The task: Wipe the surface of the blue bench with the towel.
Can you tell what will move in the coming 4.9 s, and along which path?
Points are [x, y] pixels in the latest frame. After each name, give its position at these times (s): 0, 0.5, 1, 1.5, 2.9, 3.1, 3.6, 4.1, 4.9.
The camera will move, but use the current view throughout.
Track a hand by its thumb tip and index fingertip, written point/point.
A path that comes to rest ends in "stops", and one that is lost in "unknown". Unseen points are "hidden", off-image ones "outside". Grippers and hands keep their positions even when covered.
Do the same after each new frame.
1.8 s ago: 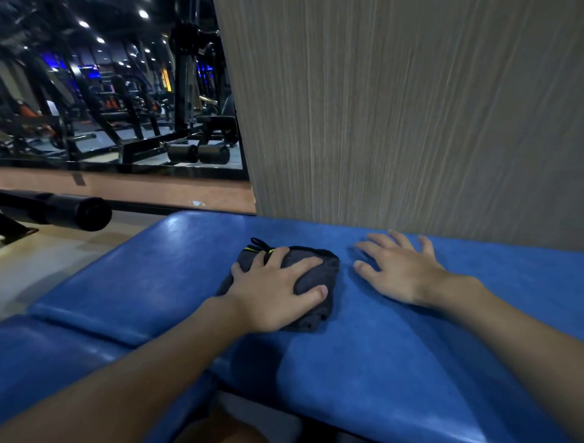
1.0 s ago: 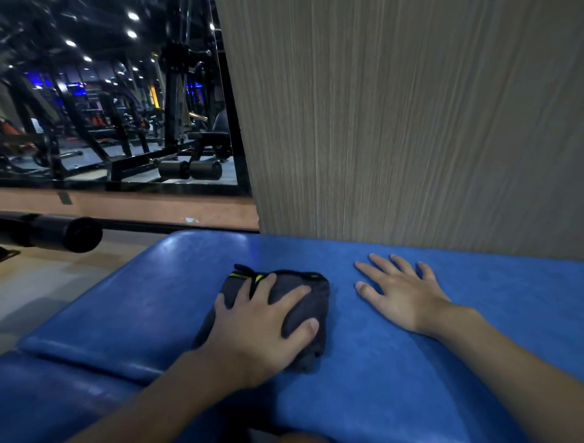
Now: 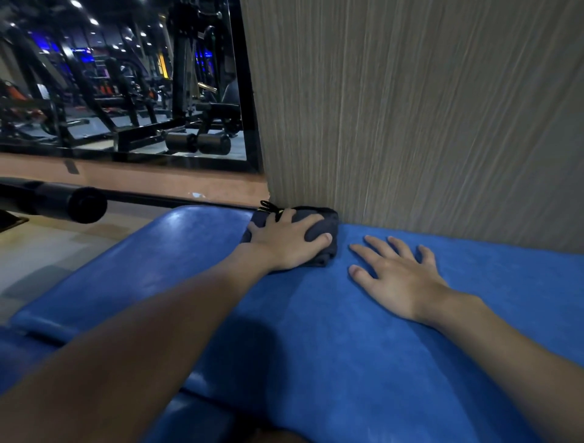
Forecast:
folded dark gray towel with yellow trim: [292, 237] [244, 322] [279, 227] [244, 288] [198, 314] [207, 298] [248, 224] [170, 319] [233, 221]
left hand: [329, 236]/[322, 221] [293, 333]/[290, 278] [314, 225]/[307, 211] [285, 293]/[284, 256] [232, 324]/[244, 274] [243, 301]/[252, 264] [278, 221]/[274, 205] [199, 328]/[216, 276] [259, 219]/[257, 204]
right hand: [351, 264]/[352, 243] [338, 250]/[339, 231] [325, 261]/[327, 240] [325, 261]/[328, 241] [314, 254]/[318, 236] [305, 248]/[311, 231] [289, 250]/[295, 231] [291, 250]/[296, 233] [271, 248]/[275, 230]

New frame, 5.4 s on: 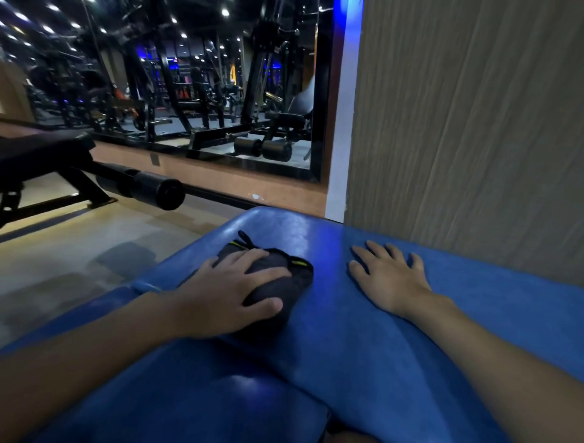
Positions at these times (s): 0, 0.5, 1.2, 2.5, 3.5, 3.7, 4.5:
folded dark gray towel with yellow trim: [255, 288] [278, 242] [241, 274] [219, 263] [266, 218] [271, 219] [336, 242]
left hand: [283, 305]/[289, 265] [306, 245]/[308, 227] [264, 284]/[269, 254] [240, 267]/[239, 244] [291, 216]/[284, 206] [299, 217]/[288, 207] [372, 245]/[360, 227]
right hand: [353, 259]/[354, 246] [329, 259]/[332, 242] [333, 259]/[333, 244] [333, 259]/[334, 244] [355, 260]/[356, 241] [367, 253]/[362, 245] [468, 279]/[457, 258]

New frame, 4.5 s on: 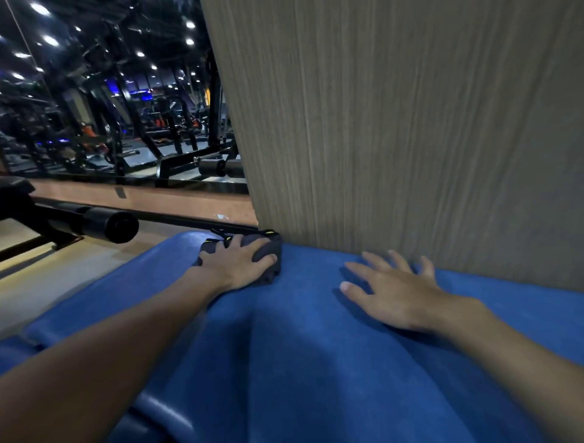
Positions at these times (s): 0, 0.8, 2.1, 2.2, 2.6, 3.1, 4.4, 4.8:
folded dark gray towel with yellow trim: [242, 258] [350, 277] outside outside outside outside hidden outside
left hand: [274, 257]/[270, 240] [393, 280]/[386, 258] outside outside outside outside outside outside
right hand: [342, 281]/[346, 260] [439, 309]/[439, 279] outside outside outside unknown

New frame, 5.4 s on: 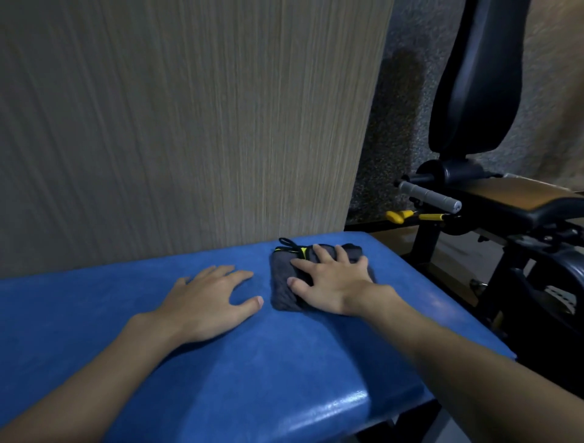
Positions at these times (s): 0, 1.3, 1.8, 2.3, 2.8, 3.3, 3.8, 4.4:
folded dark gray towel with yellow trim: [320, 278] [272, 292] [218, 297] [138, 311] [30, 338] outside outside outside
left hand: [263, 297]/[252, 270] [324, 281]/[307, 255] [264, 288]/[257, 259] [186, 300]/[186, 269] [86, 325]/[98, 286] outside outside outside
right hand: [288, 280]/[292, 261] [325, 277]/[317, 261] [290, 274]/[286, 253] [224, 301]/[227, 283] [124, 332]/[141, 302] outside/[16, 340] outside outside

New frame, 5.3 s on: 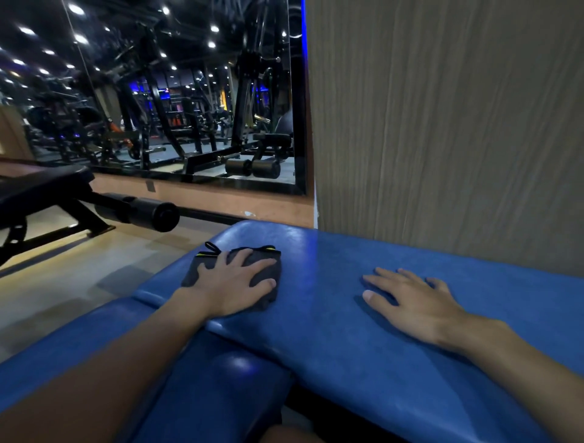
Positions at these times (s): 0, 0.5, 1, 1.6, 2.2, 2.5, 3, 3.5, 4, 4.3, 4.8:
folded dark gray towel with yellow trim: [235, 279] [295, 295] [353, 313] [373, 328] [453, 362] outside outside hidden hidden hidden hidden
left hand: [273, 280]/[275, 260] [340, 304]/[339, 275] [348, 290]/[337, 265] [315, 297]/[307, 283] [375, 327]/[367, 310] [473, 375]/[442, 333] outside unknown
right hand: [367, 290]/[364, 274] [439, 303]/[430, 282] [409, 277]/[398, 260] [348, 327]/[341, 306] [410, 356]/[392, 318] [550, 397]/[508, 346] outside unknown

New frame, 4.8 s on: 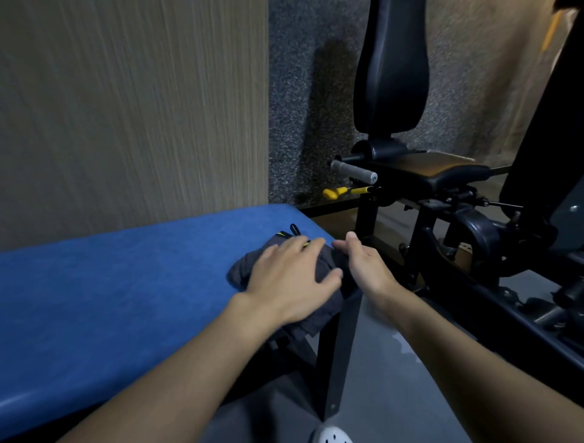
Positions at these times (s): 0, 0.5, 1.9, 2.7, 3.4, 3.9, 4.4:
folded dark gray towel with yellow trim: [290, 283] [249, 302] outside outside hidden hidden hidden
left hand: [339, 269]/[323, 237] [290, 318]/[286, 262] [88, 359]/[84, 295] outside unknown
right hand: [345, 231]/[327, 245] [317, 238]/[308, 247] [124, 299]/[134, 317] outside unknown

